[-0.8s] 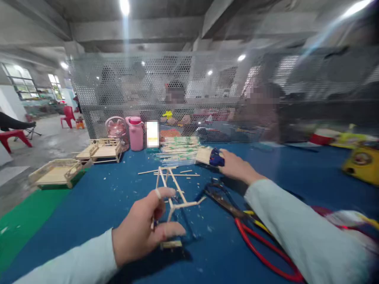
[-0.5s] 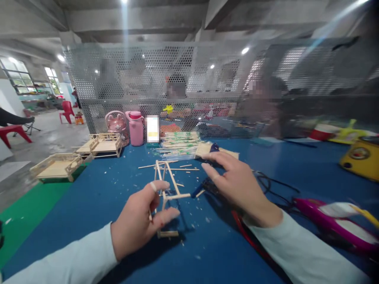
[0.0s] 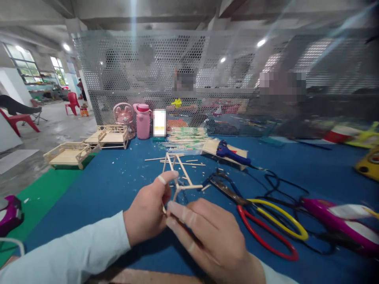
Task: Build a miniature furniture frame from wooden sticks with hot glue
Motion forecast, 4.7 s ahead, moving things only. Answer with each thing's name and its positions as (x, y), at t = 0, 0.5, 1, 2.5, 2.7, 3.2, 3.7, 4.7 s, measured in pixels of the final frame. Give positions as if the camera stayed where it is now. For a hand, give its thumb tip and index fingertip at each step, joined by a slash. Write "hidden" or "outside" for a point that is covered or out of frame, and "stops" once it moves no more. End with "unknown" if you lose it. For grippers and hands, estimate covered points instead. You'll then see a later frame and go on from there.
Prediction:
short wooden stick: hidden (197, 240) (209, 213) (186, 190) (183, 188) (184, 189) (187, 190) (183, 193)
left hand: (171, 204)/(179, 175) (204, 247)/(201, 188) (196, 214)/(195, 234) (179, 192)/(172, 178) (181, 195)/(176, 182) (179, 194)/(178, 186) (178, 195)/(178, 191) (178, 198)/(182, 192)
right hand: (173, 219)/(167, 209) (201, 234)/(195, 243) (211, 212)/(211, 205) (201, 194)/(191, 188) (201, 194)/(190, 191) (202, 193)/(191, 190) (194, 193)/(195, 187) (188, 191)/(188, 186)

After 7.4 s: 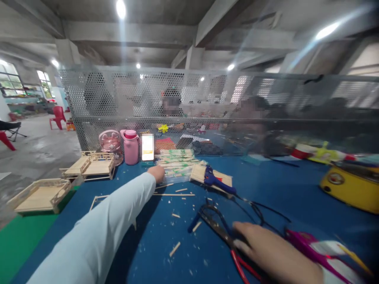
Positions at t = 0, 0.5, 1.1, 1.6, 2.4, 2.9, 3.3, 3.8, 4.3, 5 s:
blue hot glue gun: (217, 181) (217, 181) (217, 181) (217, 181) (209, 176) (213, 179) (213, 175) (211, 174) (218, 174) (224, 180)
red and yellow scissors: (234, 248) (240, 248) (180, 185) (229, 256) outside stops
translucent glue stick: hidden hidden (159, 170) (159, 168) (200, 194) (184, 181) (206, 188) (211, 195) (217, 207) (220, 211)
left hand: (167, 178)/(166, 175) (155, 171)/(155, 167) (154, 174)/(153, 171) (160, 173)/(161, 168) (202, 214)/(200, 199) (197, 185)/(192, 189) (210, 195)/(214, 202) (216, 206)/(220, 212) (223, 218)/(227, 228) (226, 213)/(227, 226)
right hand: (236, 235)/(230, 234) (241, 259)/(227, 232) (168, 182)/(166, 184) (224, 260)/(221, 248) (209, 183)/(210, 178) (213, 190)/(209, 180) (212, 188)/(207, 176) (208, 186)/(207, 172) (216, 187)/(216, 171) (217, 189)/(220, 173)

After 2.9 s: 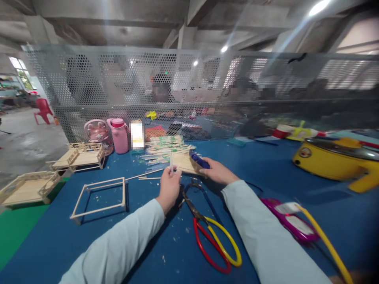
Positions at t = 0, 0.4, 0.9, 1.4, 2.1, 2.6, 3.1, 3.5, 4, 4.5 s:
blue hot glue gun: (200, 161) (198, 157) (196, 155) (202, 155) (206, 159) (202, 158) (188, 158) (185, 169) (190, 169) (191, 167)
translucent glue stick: (172, 164) (191, 168) (194, 173) (199, 183) (200, 186) (198, 183) (193, 205) (188, 220) (185, 220) (192, 218)
left hand: (183, 167)/(179, 171) (193, 174)/(197, 180) (197, 182)/(202, 187) (203, 192)/(207, 199) (204, 187)/(206, 198) (203, 182)/(205, 193) (171, 204)/(168, 194) (193, 211)/(192, 232) (190, 209)/(190, 230) (172, 210)/(173, 213)
right hand: (200, 170)/(197, 162) (197, 168)/(194, 158) (194, 166)/(193, 154) (200, 166)/(201, 152) (201, 168)/(203, 153) (198, 169)/(199, 154) (190, 170)/(186, 156) (187, 177)/(183, 162) (193, 179)/(188, 162) (190, 173)/(187, 162)

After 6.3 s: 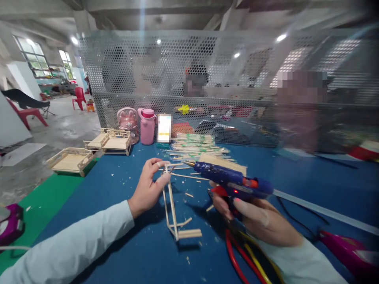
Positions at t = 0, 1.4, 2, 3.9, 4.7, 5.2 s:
wooden stick frame: (173, 204) (177, 231) stops
blue hot glue gun: (231, 181) (250, 231) (232, 225) (231, 226) (240, 233) (244, 231)
translucent glue stick: (323, 211) (321, 277) (272, 257) (275, 255) (294, 274) (296, 269)
left hand: (166, 174)/(171, 165) (180, 199)/(186, 199) (180, 200)/(187, 204) stops
right hand: (232, 195)/(216, 195) (247, 252)/(237, 226) (228, 239)/(218, 219) (222, 234)/(215, 218) (230, 243)/(221, 222) (238, 241)/(228, 221)

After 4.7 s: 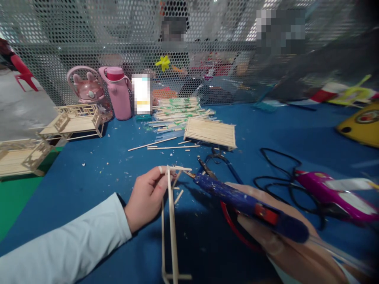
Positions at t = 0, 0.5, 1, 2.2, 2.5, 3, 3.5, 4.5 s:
wooden stick frame: (171, 224) (170, 224) (170, 223) (161, 226) (165, 230) (163, 237) stops
blue hot glue gun: (249, 205) (259, 206) hidden (223, 124) stops
translucent glue stick: (340, 256) hidden hidden (222, 155) stops
short wooden stick: (178, 197) (178, 197) (178, 197) (177, 199) (208, 175) (172, 203) (168, 197) (169, 194)
left hand: (170, 174)/(178, 176) (169, 174)/(177, 177) (170, 174)/(177, 177) (157, 179)/(164, 180) (164, 187)/(171, 186) (150, 188)/(157, 175) (160, 188)/(164, 177) (160, 189)/(163, 178)
right hand: (229, 210)/(216, 188) (240, 207)/(226, 187) unknown

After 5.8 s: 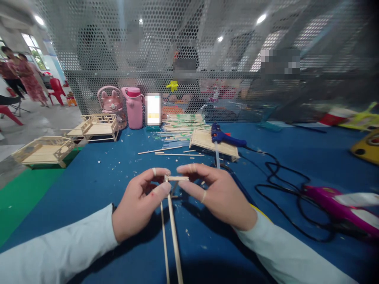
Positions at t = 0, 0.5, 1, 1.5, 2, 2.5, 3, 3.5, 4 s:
wooden stick frame: (170, 229) (173, 227) (171, 224) (172, 160) (171, 176) (174, 196) (177, 197) (176, 199) (178, 201)
short wooden stick: (178, 179) (178, 179) (182, 190) hidden hidden hidden hidden hidden hidden
left hand: (169, 182)/(171, 176) (171, 181)/(171, 174) (184, 193)/(179, 180) (175, 170)/(170, 153) (175, 175)/(173, 168) (175, 173)/(171, 168) (178, 180)/(173, 174) (176, 182)/(172, 176) (178, 185)/(175, 180)
right hand: (179, 179)/(175, 171) (180, 178)/(177, 180) (183, 215)/(177, 157) (198, 160)/(190, 150) (194, 177)/(194, 151) (183, 178)/(186, 156) (185, 182)/(193, 152) (181, 184)/(183, 174) (184, 181)/(183, 179)

